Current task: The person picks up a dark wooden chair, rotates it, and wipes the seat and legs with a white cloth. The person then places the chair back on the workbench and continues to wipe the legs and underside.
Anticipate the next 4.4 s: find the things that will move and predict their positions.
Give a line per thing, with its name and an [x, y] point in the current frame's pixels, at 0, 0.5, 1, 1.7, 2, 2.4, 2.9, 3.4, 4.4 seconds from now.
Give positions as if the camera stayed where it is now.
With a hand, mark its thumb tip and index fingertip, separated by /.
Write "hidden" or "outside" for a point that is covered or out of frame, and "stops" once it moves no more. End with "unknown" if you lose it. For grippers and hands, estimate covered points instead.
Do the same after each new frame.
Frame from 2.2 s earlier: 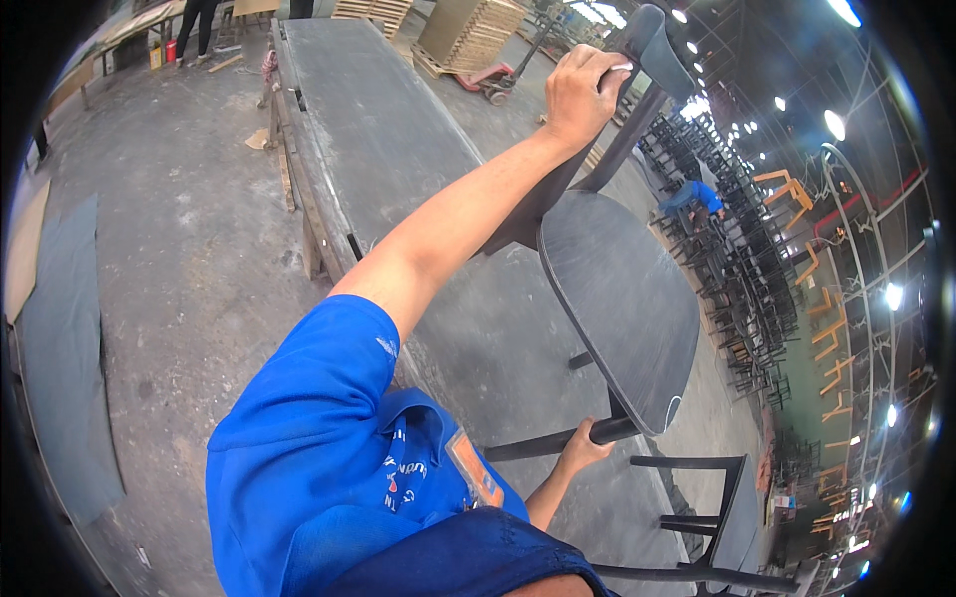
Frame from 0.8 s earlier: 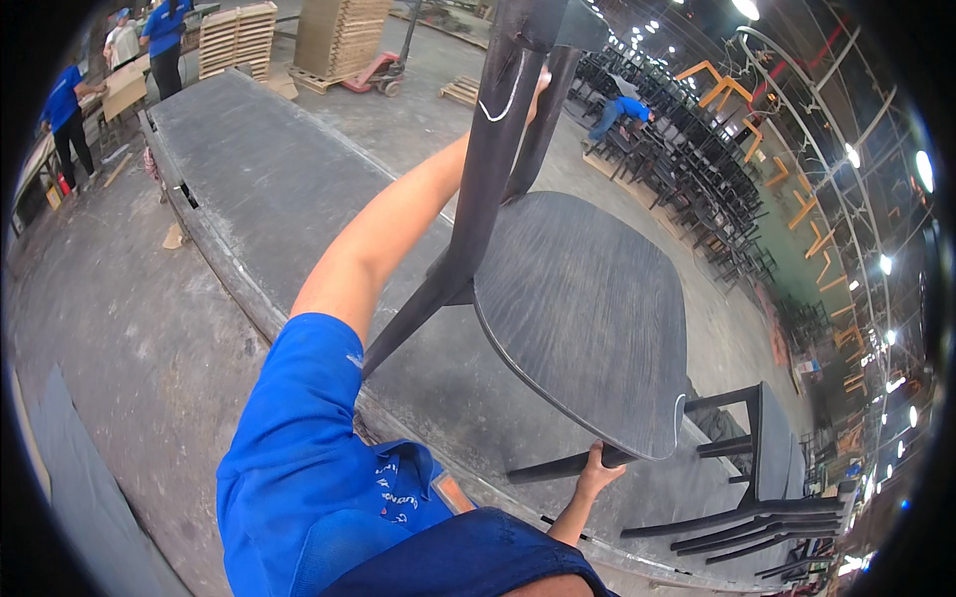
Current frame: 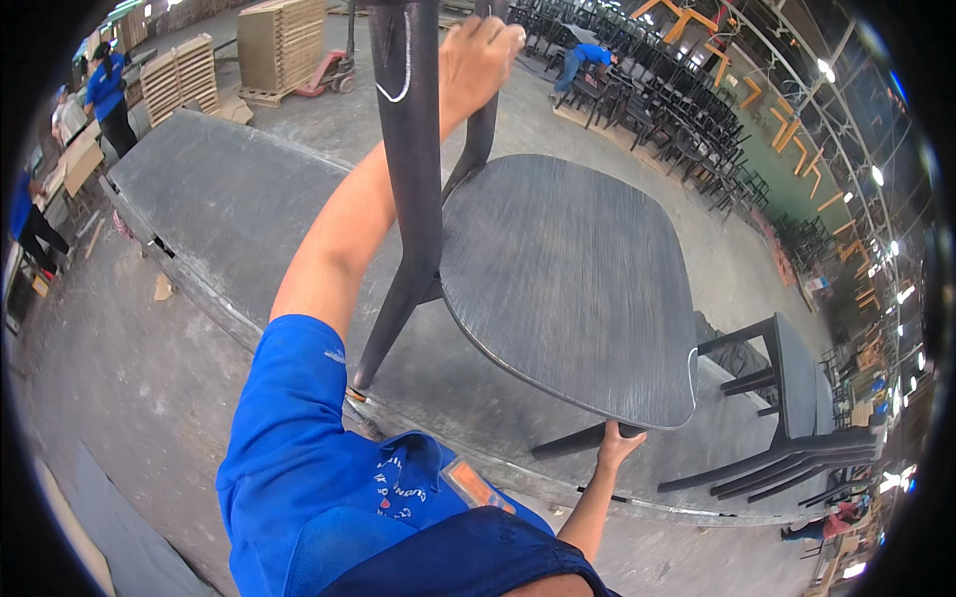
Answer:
dark wooden chair: [565, 281] [559, 283] [552, 277] [604, 316] [602, 312] [608, 348] [565, 389] [563, 381] [535, 343]
white chalk stick: [515, 42] [482, 80] [478, 55] outside outside [277, 1] [145, 88] [180, 60] [243, 22]
left hand: [521, 43]/[522, 34] [480, 78]/[485, 71] [384, 138]/[389, 138] outside outside unknown
right hand: [608, 413]/[638, 414] [605, 415]/[634, 413] [599, 406]/[617, 400] [582, 392]/[605, 381] [581, 393]/[597, 390] [564, 421]/[587, 407] unknown

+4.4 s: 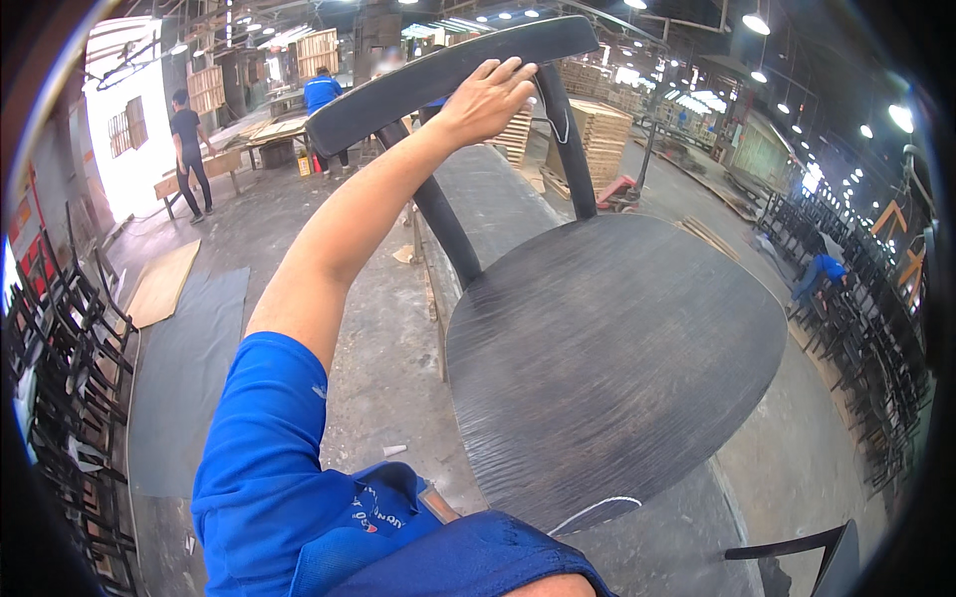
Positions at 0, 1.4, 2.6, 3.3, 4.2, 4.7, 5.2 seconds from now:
dark wooden chair: [609, 358] [582, 366] [406, 323] [335, 288] [349, 260] [315, 234] [320, 246]
white chalk stick: [530, 100] [311, 80] [193, 251] [197, 250] [195, 257] [196, 246] [203, 238]
left hand: [529, 105]/[524, 89] [304, 82]/[325, 79] [191, 258]/[201, 245] [195, 256]/[205, 247] [202, 267]/[204, 262] [197, 248]/[203, 246] [200, 244]/[210, 234]

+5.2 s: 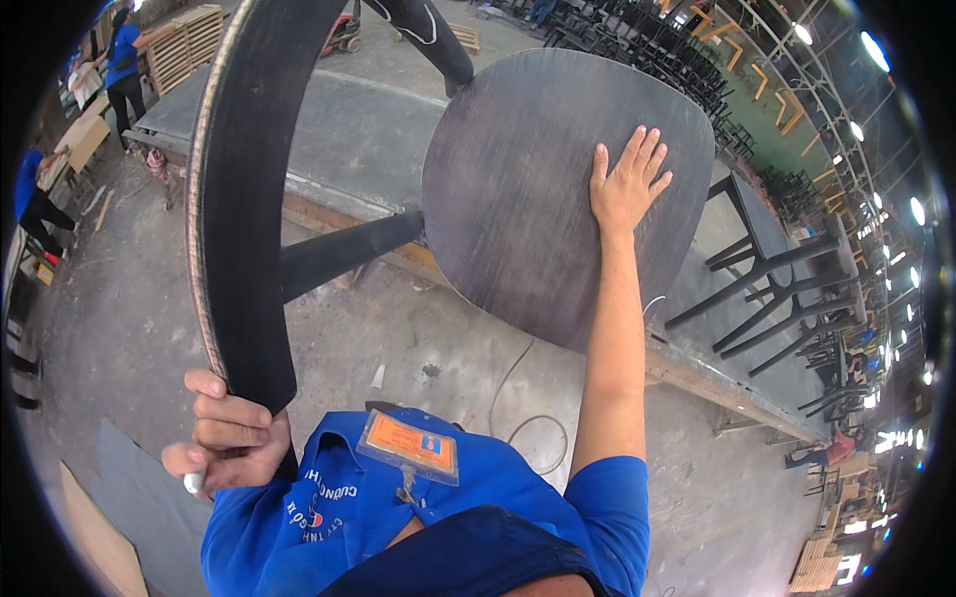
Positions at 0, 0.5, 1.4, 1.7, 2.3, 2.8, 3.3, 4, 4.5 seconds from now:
dark wooden chair: [563, 194] [522, 182] [568, 175] [568, 175] [568, 174] [575, 178] [558, 169] [499, 134] [533, 140]
white chalk stick: [194, 481] [150, 350] [166, 456] [156, 454] [151, 432] [139, 424] [105, 329] [136, 393] [101, 285]
left hand: [199, 493]/[197, 454] [150, 402]/[166, 305] [169, 467]/[177, 426] [160, 466]/[167, 425] [151, 445]/[167, 403] [144, 440]/[153, 386] [105, 364]/[126, 291] [140, 408]/[147, 361] [94, 329]/[115, 245]
right hand: [600, 149]/[644, 130] [458, 192]/[487, 152] [569, 190]/[611, 163] [569, 147]/[619, 132] [569, 145]/[609, 122] [544, 249]/[591, 229] [534, 296]/[579, 281] [432, 264]/[461, 216] [489, 282]/[528, 237]

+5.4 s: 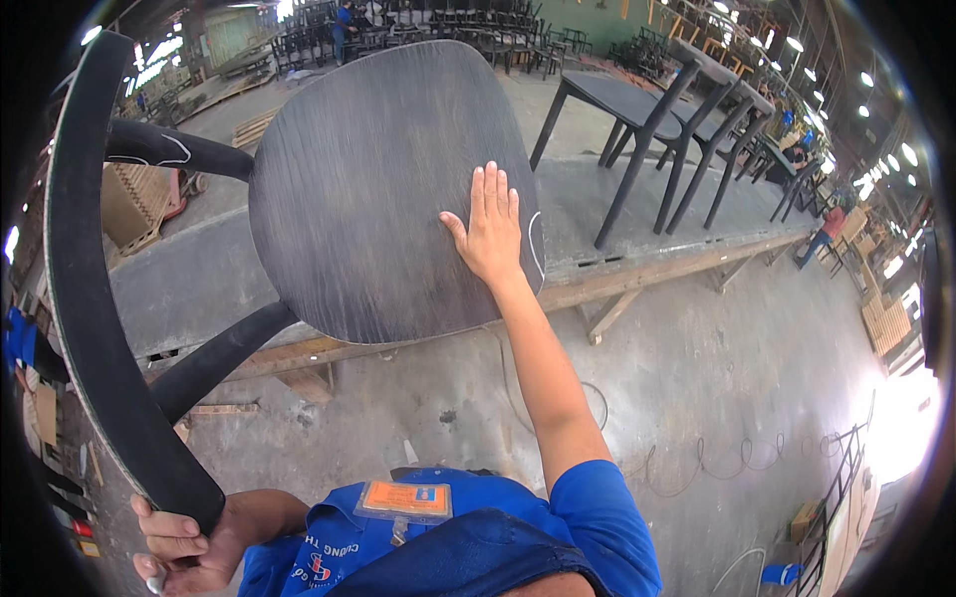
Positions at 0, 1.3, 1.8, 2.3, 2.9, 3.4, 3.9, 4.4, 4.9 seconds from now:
dark wooden chair: [394, 194] [379, 220] [364, 214] [360, 194] [366, 217] [365, 225] [366, 209] [348, 214] [335, 221]
white chalk stick: [155, 582] outside outside [176, 575] [387, 84] [376, 61] [270, 346] [183, 367] [181, 373]
left hand: [167, 589]/[138, 539] outside/[160, 588] outside/[151, 580] [176, 577]/[152, 565] [390, 84]/[385, 72] [374, 62]/[373, 52] [271, 347]/[272, 336] [182, 377]/[186, 362] [179, 386]/[182, 364]
right hand: [441, 217]/[484, 172] [402, 104]/[393, 67] [415, 86]/[417, 54] [449, 52]/[450, 56] [439, 49]/[438, 54] [440, 51]/[440, 58] [438, 44]/[442, 48] [456, 50]/[462, 55] [456, 52]/[463, 55]

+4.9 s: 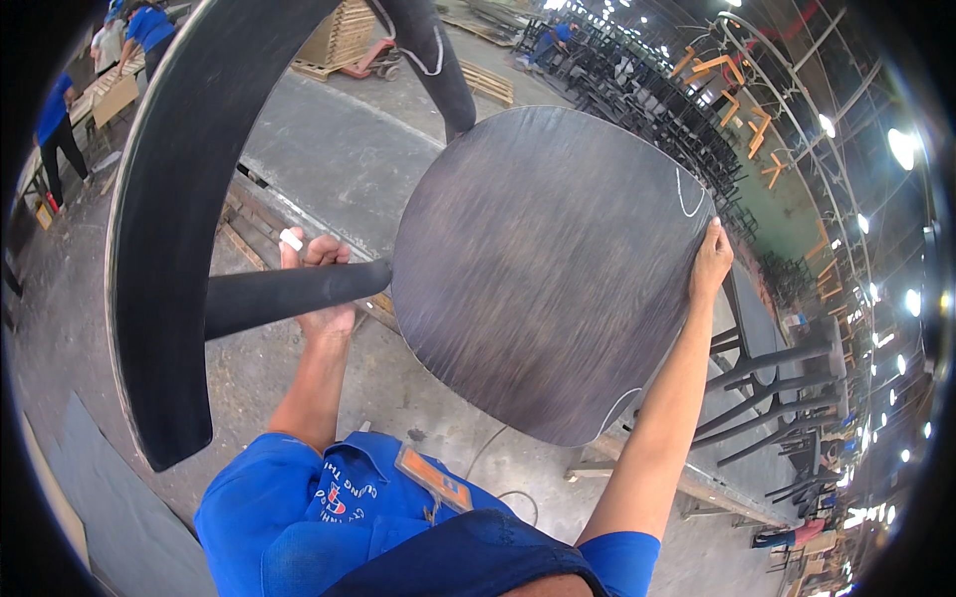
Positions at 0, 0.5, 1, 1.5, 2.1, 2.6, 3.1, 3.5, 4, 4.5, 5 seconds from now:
dark wooden chair: [547, 269] [564, 232] [563, 190] [564, 193] [633, 162] [629, 163] [626, 161] [631, 162] [642, 162] [635, 167] [630, 166]
white chalk stick: [291, 239] [365, 127] [415, 90] [402, 199] [506, 186] [480, 229] [434, 201] [428, 216] [424, 221] [672, 248] [598, 205]
left hand: [279, 248]/[298, 231] [357, 133]/[368, 126] [412, 86]/[427, 89] [401, 193]/[410, 201] [507, 188]/[505, 188] [477, 229]/[476, 224] [437, 202]/[437, 201] [430, 217]/[423, 213] [430, 223]/[423, 215] [671, 251]/[675, 244] [596, 205]/[594, 194]
right hand: [714, 218]/[711, 219] [695, 233]/[670, 238] [592, 315]/[570, 303] [601, 313]/[585, 310] [672, 270]/[681, 270] [675, 237]/[679, 239] [675, 243]/[681, 247] [670, 258]/[678, 260] [685, 253]/[670, 258] [683, 270]/[668, 272] [688, 278]/[672, 280]

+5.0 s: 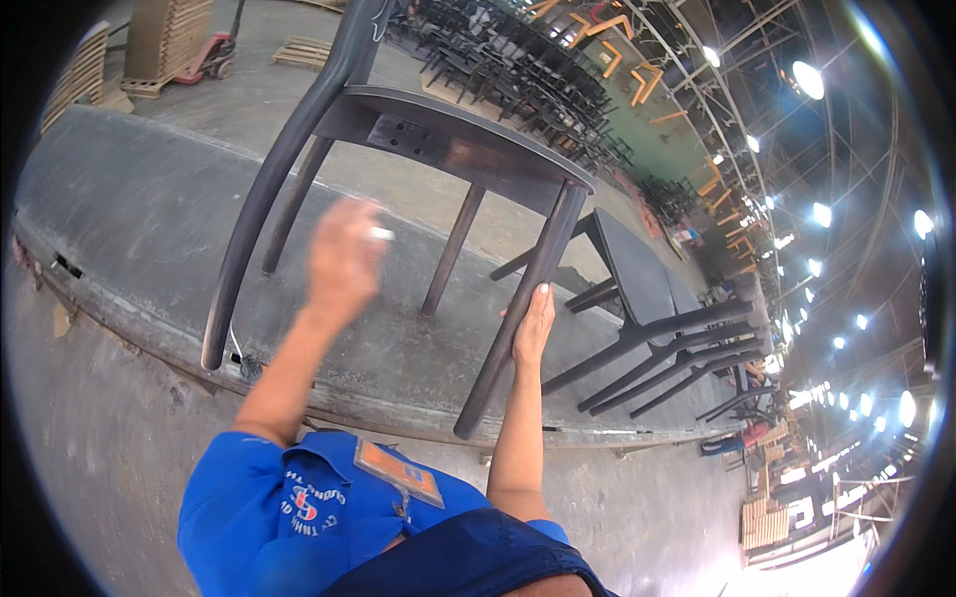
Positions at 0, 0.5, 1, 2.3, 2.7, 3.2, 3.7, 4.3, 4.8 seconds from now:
dark wooden chair: [445, 143] [441, 143] [435, 138] [432, 127] [418, 122] [400, 139] [373, 163] [359, 181] [461, 131]
white chalk stick: [381, 234] [231, 267] [227, 268] [206, 244] [167, 276] [369, 392] [319, 440] [232, 477] [196, 326]
left hand: [377, 235]/[372, 218] [229, 264]/[229, 254] [227, 268]/[230, 260] [209, 245]/[205, 233] [171, 278]/[166, 272] [366, 391]/[376, 397] [318, 446]/[324, 441] [228, 486]/[240, 478] [190, 328]/[206, 334]
right hand: [547, 285]/[526, 287] [573, 258]/[583, 248] [572, 208]/[591, 205] [531, 272]/[522, 257] [462, 310]/[471, 291] [428, 374]/[436, 361] [404, 394]/[383, 369] [473, 279]/[435, 287] [563, 302]/[537, 303]

